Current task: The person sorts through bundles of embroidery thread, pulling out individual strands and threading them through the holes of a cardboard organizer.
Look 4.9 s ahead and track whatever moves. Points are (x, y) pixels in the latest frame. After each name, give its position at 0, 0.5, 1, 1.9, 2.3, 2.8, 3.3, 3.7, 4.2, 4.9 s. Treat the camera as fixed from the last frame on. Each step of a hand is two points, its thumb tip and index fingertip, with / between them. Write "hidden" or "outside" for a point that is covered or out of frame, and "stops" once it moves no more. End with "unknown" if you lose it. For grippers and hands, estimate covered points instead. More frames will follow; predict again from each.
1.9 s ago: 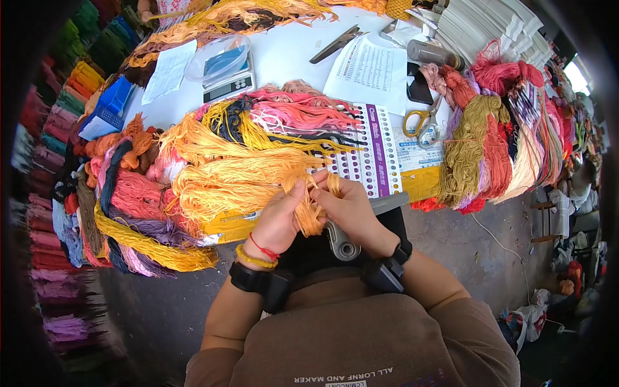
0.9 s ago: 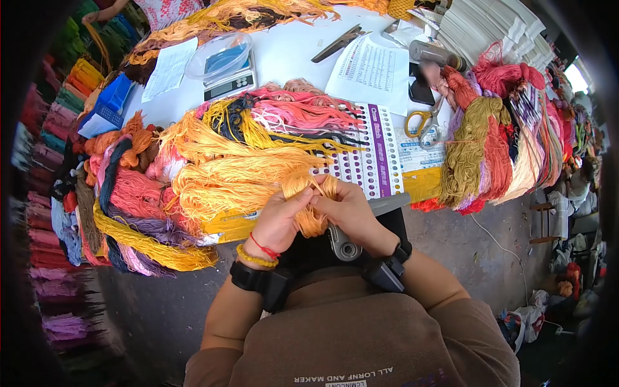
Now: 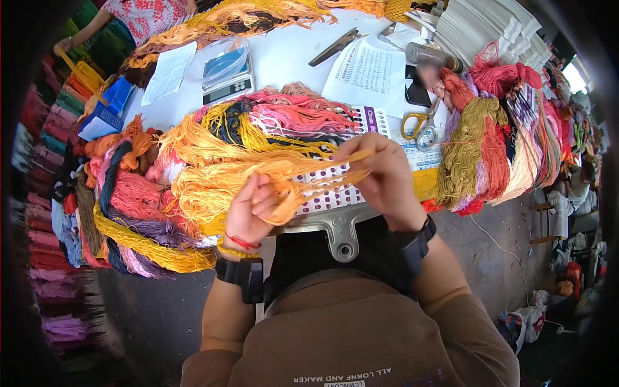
large light-orange thread bundle: (232, 186) (182, 194) (193, 175) (241, 179) (239, 179) (238, 181) (230, 181) (226, 186) (246, 187) (247, 178)
thin bunch of light-orange strands: (343, 163) (414, 144) (468, 145) (423, 153) (424, 153) (425, 158) (421, 160) (422, 166) (432, 167) (394, 181)
left hand: (248, 174)/(261, 179) (95, 205)/(95, 198) (188, 147)/(191, 140) (332, 154)/(337, 164) (338, 159)/(339, 160) (339, 163)/(342, 162) (310, 156)/(309, 159) (307, 162)/(304, 157) (332, 150)/(340, 158) (334, 168)/(338, 158)
right hand: (371, 153)/(369, 158) (519, 132)/(517, 132) (482, 114)/(478, 118) (348, 161)/(349, 160) (349, 163)/(354, 160) (346, 161)/(351, 158) (350, 167)/(356, 156) (349, 170)/(355, 157) (358, 160)/(364, 159) (347, 159)/(343, 153)

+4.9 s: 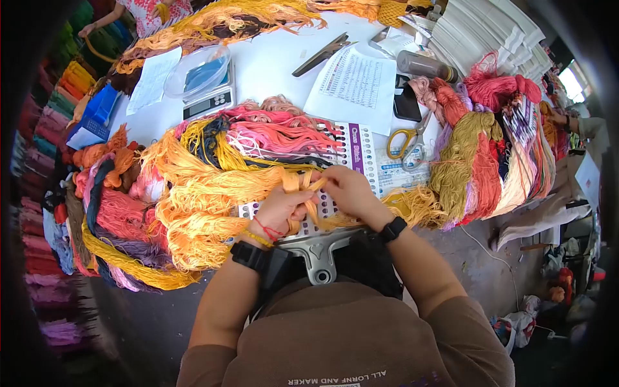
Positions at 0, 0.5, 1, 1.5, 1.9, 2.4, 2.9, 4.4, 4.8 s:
large light-orange thread bundle: (222, 205) (196, 199) (195, 201) (182, 196) (212, 205) (215, 206) stops
thin bunch of light-orange strands: (372, 213) (271, 181) (263, 183) (234, 167) (229, 164) (229, 164) (229, 164) hidden hidden
left hand: (311, 196)/(316, 183) (200, 183)/(207, 187) (185, 196)/(192, 191) (117, 160)/(120, 154) (263, 176)/(292, 178) (274, 185)/(295, 188) (278, 188)/(291, 186) (273, 184)/(301, 187) (271, 188)/(293, 193)
right hand: (326, 184)/(322, 177) (327, 179)/(327, 173) (327, 178)/(325, 173) (326, 186)/(329, 183) (289, 206)/(290, 201) (302, 202)/(300, 200) (298, 204)/(294, 209) (300, 206)/(298, 209) (315, 196)/(311, 204)

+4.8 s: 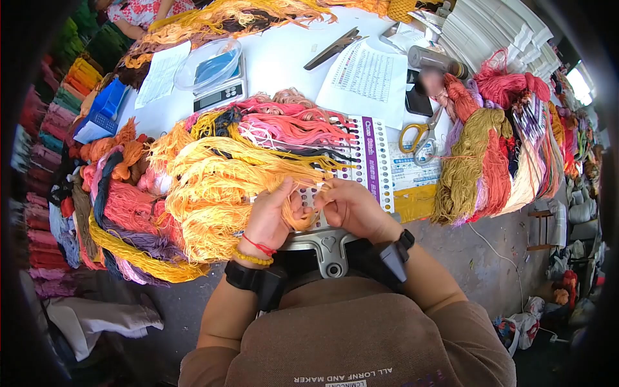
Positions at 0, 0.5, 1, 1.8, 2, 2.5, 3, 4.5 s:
left hand: (285, 179)/(307, 184) (290, 176)/(320, 177) (289, 177)/(319, 179) (290, 177)/(321, 180) (292, 179)/(321, 180) (298, 193)/(307, 180) (289, 186)/(304, 180) (291, 184)/(317, 182)
right hand: (329, 188)/(325, 195) (303, 201)/(301, 201) (305, 202)/(303, 203) (306, 203)/(304, 202) (306, 205)/(304, 204) (310, 203)/(313, 207) (315, 194)/(313, 202) (305, 199)/(302, 202)

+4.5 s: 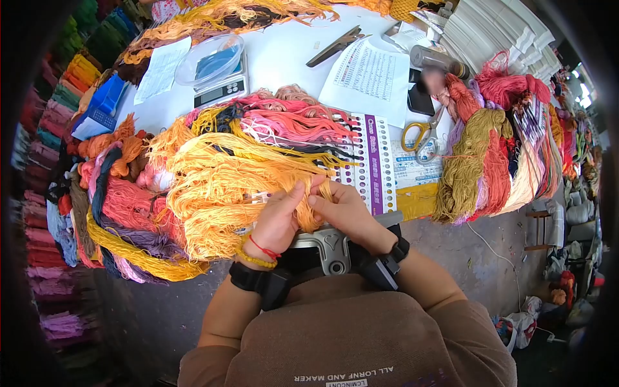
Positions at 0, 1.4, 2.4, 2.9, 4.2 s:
thin bunch of light-orange strands: hidden hidden hidden (324, 181) (368, 154)
left hand: (296, 181)/(321, 179) (294, 179)/(321, 178) (305, 195)/(304, 174) (291, 184)/(305, 180) (162, 183)/(167, 190)
right hand: (310, 197)/(306, 199) (312, 204)/(307, 200) (314, 200)/(308, 194) (322, 190)/(313, 187) (449, 124)/(448, 129)

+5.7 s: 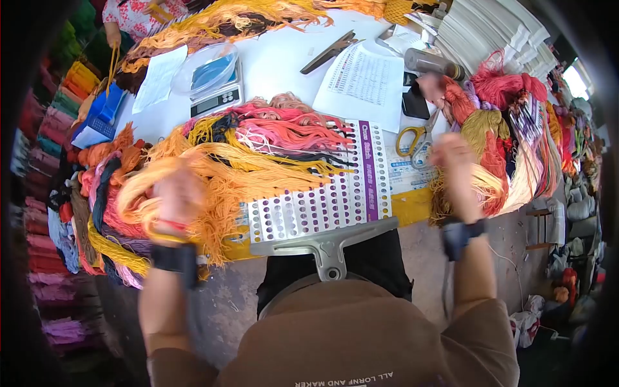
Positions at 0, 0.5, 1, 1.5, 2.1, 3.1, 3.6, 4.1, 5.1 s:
large light-orange thread bundle: (184, 192) (232, 195) (230, 195) (229, 194) (232, 193) (222, 191) (223, 193) (223, 194) (233, 195)
thin bunch of light-orange strands: (474, 179) (423, 173) (421, 174) (422, 174) (423, 176) (413, 176) (411, 177) (411, 177) (421, 176)
left hand: (179, 165)/(184, 157) (336, 179)/(341, 190) (331, 173)/(337, 183) (338, 177)/(340, 180) (341, 183)/(345, 182) (303, 172)/(303, 172) (307, 174)/(306, 178) (306, 179)/(306, 178) (337, 178)/(341, 170)
right hand: (447, 144)/(441, 148) (346, 182)/(350, 182) (347, 182)/(349, 183) (352, 187)/(355, 182) (350, 190)/(353, 184) (349, 186)/(358, 175) (349, 189)/(356, 177) (350, 189)/(356, 178) (359, 178)/(360, 182)

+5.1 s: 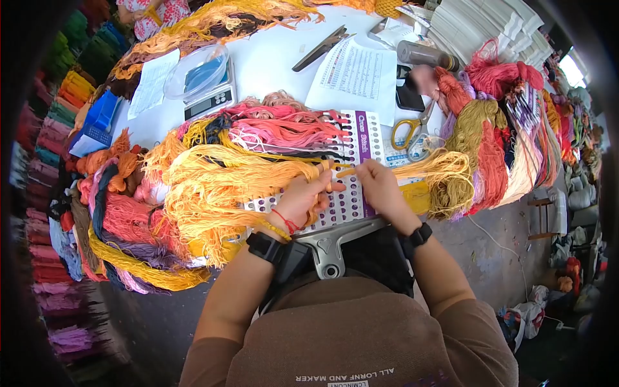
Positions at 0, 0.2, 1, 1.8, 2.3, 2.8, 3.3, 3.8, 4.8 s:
large light-orange thread bundle: (227, 195) (228, 196) (200, 192) (212, 187) (171, 196) (198, 210) (212, 204) (216, 197) (214, 197)
thin bunch of light-orange strands: (418, 169) (402, 177) (277, 175) (283, 181) (237, 163) (237, 163) (237, 163) hidden hidden
left hand: (330, 174)/(335, 166) (336, 185)/(333, 164) (202, 176)/(211, 174) (186, 189)/(191, 184) (125, 146)/(134, 147) (312, 192)/(327, 189) (286, 187)/(310, 186) (277, 176)/(301, 174) (290, 194)/(295, 171)
right hand: (354, 173)/(355, 177) (338, 193)/(338, 189) (342, 173)/(345, 168) (347, 173)/(353, 171) (338, 176)/(348, 176) (316, 201)/(311, 198) (305, 209)/(304, 207) (307, 201)/(305, 199) (310, 199)/(310, 198)

